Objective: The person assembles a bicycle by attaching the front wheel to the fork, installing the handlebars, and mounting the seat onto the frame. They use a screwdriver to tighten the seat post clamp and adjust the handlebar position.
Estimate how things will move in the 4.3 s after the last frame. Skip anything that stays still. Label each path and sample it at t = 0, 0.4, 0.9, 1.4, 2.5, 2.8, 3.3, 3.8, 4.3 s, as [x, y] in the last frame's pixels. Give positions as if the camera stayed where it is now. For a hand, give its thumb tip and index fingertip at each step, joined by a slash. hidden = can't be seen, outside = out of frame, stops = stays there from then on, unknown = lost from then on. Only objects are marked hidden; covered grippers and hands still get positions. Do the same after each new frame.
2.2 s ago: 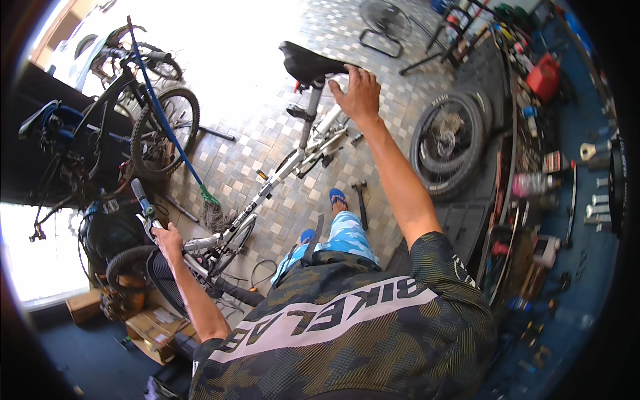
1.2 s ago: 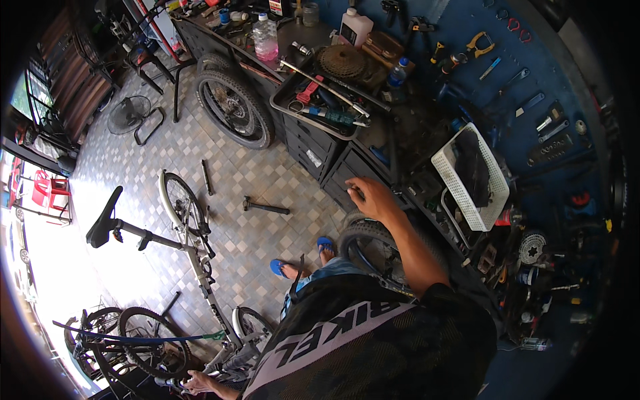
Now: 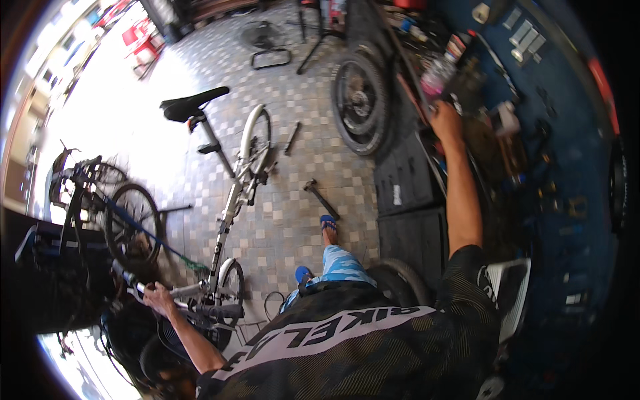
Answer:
white folding bicycle with black saddle: [231, 205] [226, 205] [228, 202] [220, 205] [224, 213] [224, 215] [224, 213] [219, 214] [214, 212]
red and black T-handle hex key: hidden [442, 109] [456, 105] [270, 135] [243, 153] stops
left hand: [154, 284]/[148, 285] [155, 294]/[151, 296] [158, 297]/[156, 298] [159, 299]/[157, 300] [161, 307]/[161, 310] stops
right hand: [430, 109]/[433, 106] [436, 117]/[437, 117] [456, 93]/[458, 95] [272, 129]/[273, 126] [242, 152]/[244, 147] [239, 154]/[241, 148] [237, 152]/[239, 153] [239, 147]/[248, 147] [253, 159]/[240, 144]

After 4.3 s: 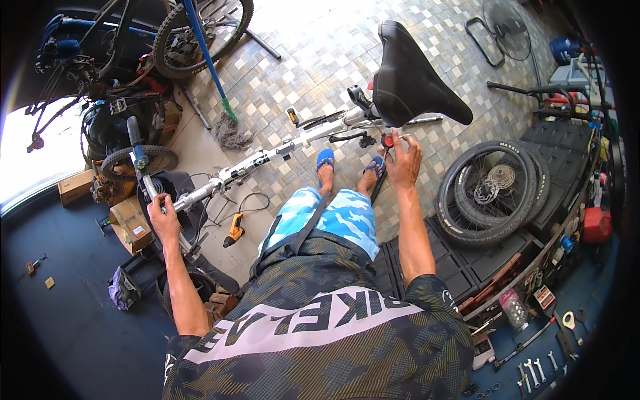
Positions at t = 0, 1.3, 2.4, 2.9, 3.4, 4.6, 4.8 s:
red and black T-handle hex key: [389, 140] [394, 144] [392, 148] [398, 146] [400, 156] [412, 154] [391, 154]
left hand: [166, 197]/[165, 196] [167, 196]/[166, 196] [168, 197]/[167, 196] [170, 199]/[168, 197] [173, 209]/[172, 207] [168, 212]/[161, 212] [165, 212]/[151, 206]
right hand: [386, 152]/[396, 129] [391, 143]/[392, 139] [395, 137]/[387, 140] [399, 146]/[399, 142] [400, 155]/[402, 149] [414, 160]/[411, 156] [390, 157]/[389, 157]

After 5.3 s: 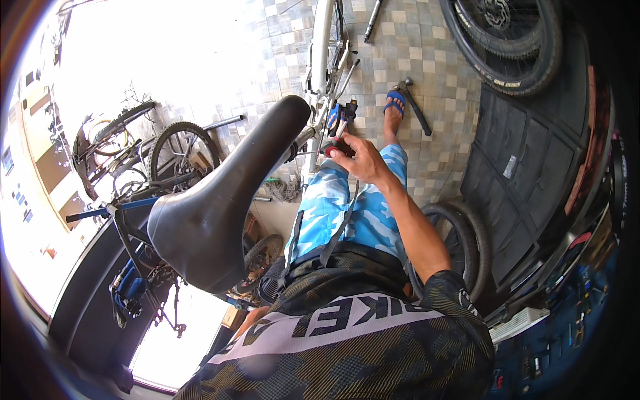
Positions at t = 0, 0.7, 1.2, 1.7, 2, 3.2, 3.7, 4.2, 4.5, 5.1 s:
white folding bicycle with black saddle: [312, 150] [318, 142] [308, 126] [291, 125] [288, 125] [315, 135] [306, 142] [308, 138] [309, 145] [290, 177]
red and black T-handle hex key: [336, 147] [339, 150] [347, 136] [344, 135] [341, 136] [330, 146] [325, 135] [330, 138] [334, 123] [338, 127]
left hand: [278, 308]/[270, 307] [272, 165]/[263, 150] [287, 166]/[281, 148] [296, 174]/[287, 149] [296, 173]/[285, 150] [288, 165]/[274, 141] [283, 153]/[272, 135] [289, 142]/[279, 122] [290, 140]/[279, 115] [276, 155]/[269, 137]
right hand: [333, 154]/[334, 146] [337, 155]/[340, 148] [340, 144]/[343, 138] [349, 141]/[346, 131] [344, 144]/[340, 133] [326, 152]/[332, 142] [321, 138]/[326, 139] [322, 136]/[324, 140] [328, 138]/[327, 123] [334, 138]/[341, 110]

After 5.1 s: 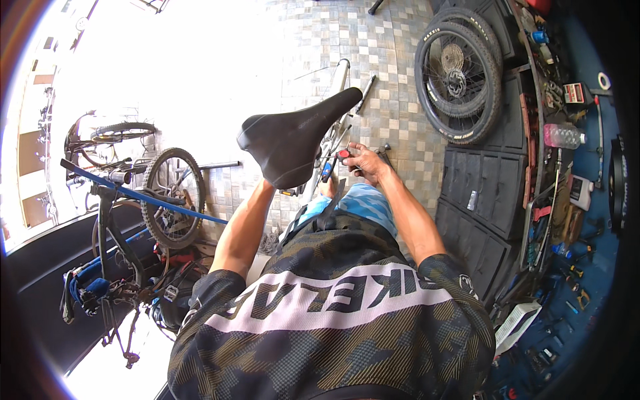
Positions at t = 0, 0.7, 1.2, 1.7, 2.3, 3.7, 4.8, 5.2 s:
white folding bicycle with black saddle: [315, 175] [312, 177] [309, 181] [308, 182] [305, 182] [298, 179] [280, 188] [285, 186]
red and black T-handle hex key: [345, 155] [344, 151] [348, 152] [349, 154] [346, 151] hidden hidden [377, 154]
right hand: [343, 160]/[347, 146] [341, 151]/[341, 144] [349, 154]/[350, 144] [354, 147]/[352, 145] [343, 157]/[345, 147] [360, 138]/[354, 145] [385, 139]/[378, 148] [375, 159]/[376, 152]

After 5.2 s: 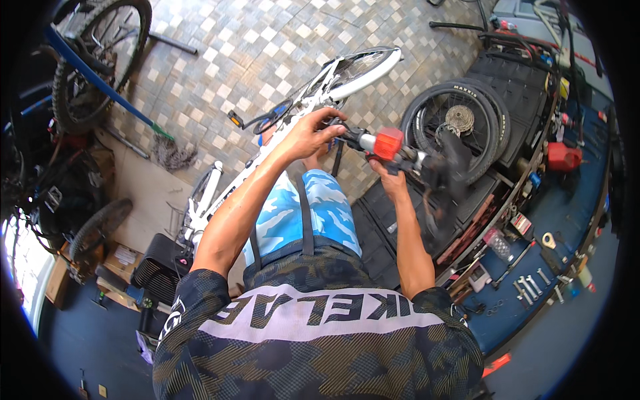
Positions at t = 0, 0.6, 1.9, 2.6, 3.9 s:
white folding bicycle with black saddle: [278, 140] [293, 161] [303, 137] [308, 140] [298, 134]
red and black T-handle hex key: [374, 158] [360, 145] [353, 138] [361, 140] [361, 134]
left hand: [343, 129]/[343, 118] [316, 116]/[317, 97] [299, 93]/[301, 81] [303, 94]/[305, 81] [285, 85]/[288, 76]
right hand: [370, 163]/[373, 155] [362, 151]/[359, 137] [356, 143]/[366, 122] [365, 137]/[355, 131] [356, 139]/[360, 123]

